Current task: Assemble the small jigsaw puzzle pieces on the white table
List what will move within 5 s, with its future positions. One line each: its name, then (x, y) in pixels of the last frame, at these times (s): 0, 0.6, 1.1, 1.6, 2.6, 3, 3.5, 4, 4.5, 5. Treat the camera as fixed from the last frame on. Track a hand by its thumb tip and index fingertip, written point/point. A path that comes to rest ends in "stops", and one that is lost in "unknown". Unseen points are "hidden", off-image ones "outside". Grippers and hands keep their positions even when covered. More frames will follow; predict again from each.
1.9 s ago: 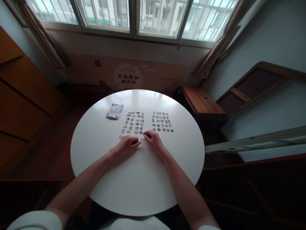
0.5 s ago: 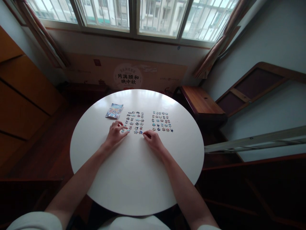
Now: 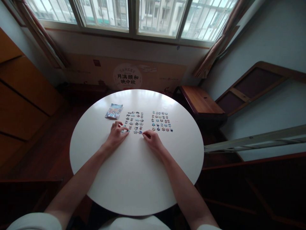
light blue jigsaw piece: (128, 131) (132, 133) (137, 133) (147, 133) stops
left hand: (128, 132)/(128, 131) (133, 133)/(132, 133) (137, 134)/(136, 134) (126, 126)/(125, 126) (121, 125)/(120, 125) stops
right hand: (144, 135)/(142, 136) (143, 134)/(141, 135) (143, 134)/(141, 134) (148, 132)/(146, 132) (149, 133)/(146, 131) (148, 138)/(147, 139) stops

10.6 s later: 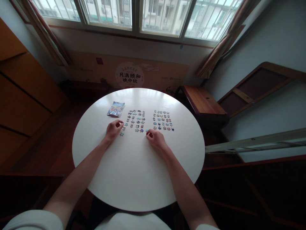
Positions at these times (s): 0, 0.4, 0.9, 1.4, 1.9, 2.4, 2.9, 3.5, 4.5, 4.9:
right hand: (149, 136)/(147, 136) (149, 136)/(147, 136) (150, 132)/(147, 131) stops

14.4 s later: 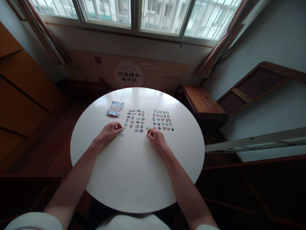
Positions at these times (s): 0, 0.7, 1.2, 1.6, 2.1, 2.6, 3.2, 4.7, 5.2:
left hand: (122, 130)/(121, 130) (122, 129)/(121, 130) (122, 130)/(121, 130) (122, 130)/(121, 130) (122, 129)/(121, 129) (122, 135)/(121, 132) (122, 135)/(122, 134) (119, 126)/(119, 123) (119, 127)/(119, 124)
right hand: (150, 134)/(147, 135) (150, 134)/(147, 135) (150, 134)/(147, 134) (150, 134)/(147, 135) (149, 134)/(147, 134) (150, 134)/(147, 135) (150, 134)/(147, 135) (148, 134)/(144, 132) (144, 137)/(141, 133)

